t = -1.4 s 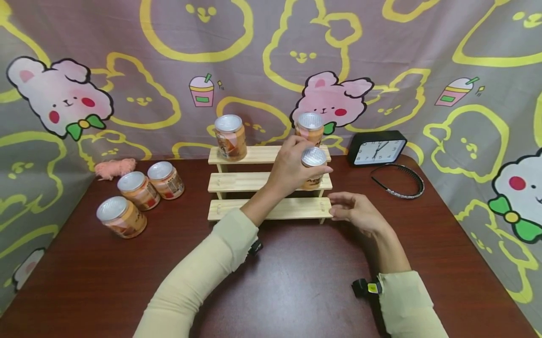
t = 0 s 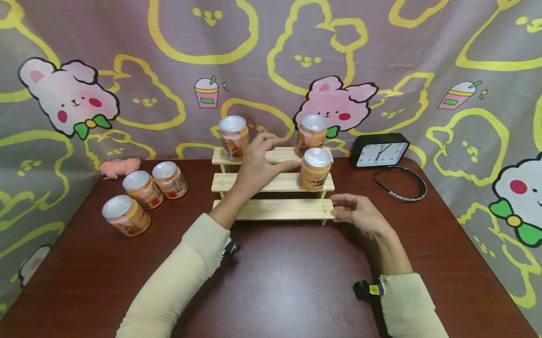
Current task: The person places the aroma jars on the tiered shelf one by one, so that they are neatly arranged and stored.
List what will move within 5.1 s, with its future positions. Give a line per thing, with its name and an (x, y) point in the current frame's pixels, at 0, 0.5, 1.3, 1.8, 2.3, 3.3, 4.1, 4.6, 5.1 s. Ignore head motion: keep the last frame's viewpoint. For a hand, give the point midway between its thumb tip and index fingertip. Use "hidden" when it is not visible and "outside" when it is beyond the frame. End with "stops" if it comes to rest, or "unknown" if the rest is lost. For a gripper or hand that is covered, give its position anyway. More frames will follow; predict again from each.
left hand: (293, 154) (272, 156) (237, 156) (214, 154) (190, 155) (151, 166) (128, 182) (126, 195) (129, 203)

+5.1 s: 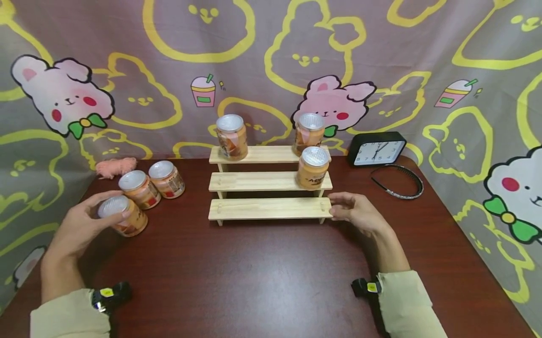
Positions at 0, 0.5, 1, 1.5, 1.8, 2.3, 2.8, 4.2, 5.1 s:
orange aroma jar with silver lid: (123, 216) (125, 215) (129, 214) (136, 206) (143, 204) (152, 195) (170, 188) (214, 171) (229, 167)
left hand: (125, 203) (125, 205) (126, 201) (130, 194) (136, 192) (144, 183) (163, 176) (211, 157) (229, 155)

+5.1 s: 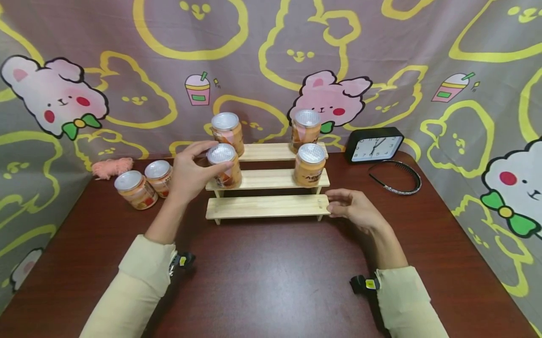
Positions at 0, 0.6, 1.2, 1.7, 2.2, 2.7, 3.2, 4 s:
left hand: (224, 154) (229, 155) (227, 155) (218, 157) (194, 155) (165, 158) (137, 162) (122, 169)

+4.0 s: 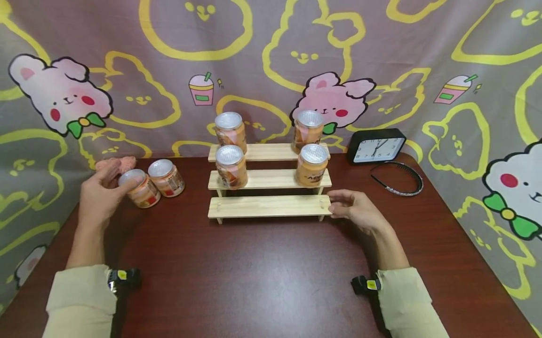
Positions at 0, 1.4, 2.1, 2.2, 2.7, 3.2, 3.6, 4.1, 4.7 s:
orange aroma jar with silver lid: (140, 189) (141, 190) (145, 194) (147, 194) (157, 194) (171, 191) (180, 191) (192, 192) (207, 193)
left hand: (125, 168) (134, 176) (137, 182) (139, 182) (148, 184) (160, 182) (171, 182) (184, 182) (198, 185)

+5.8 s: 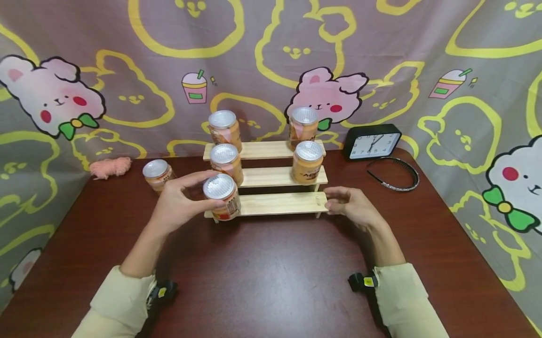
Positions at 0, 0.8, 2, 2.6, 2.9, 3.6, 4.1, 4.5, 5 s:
orange aroma jar with silver lid: (222, 197) (256, 195) (281, 193) (294, 195) (299, 196) (306, 196) stops
left hand: (220, 188) (256, 188) (284, 185) (297, 187) (303, 189) (310, 191) (311, 191) (310, 191) (297, 191)

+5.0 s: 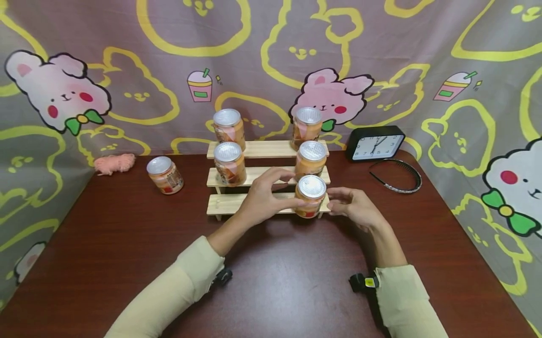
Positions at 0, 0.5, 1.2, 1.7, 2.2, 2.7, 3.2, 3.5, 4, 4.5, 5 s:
left hand: (300, 191) (276, 194) (249, 192) (221, 177) (194, 167) (168, 163) (159, 164) stops

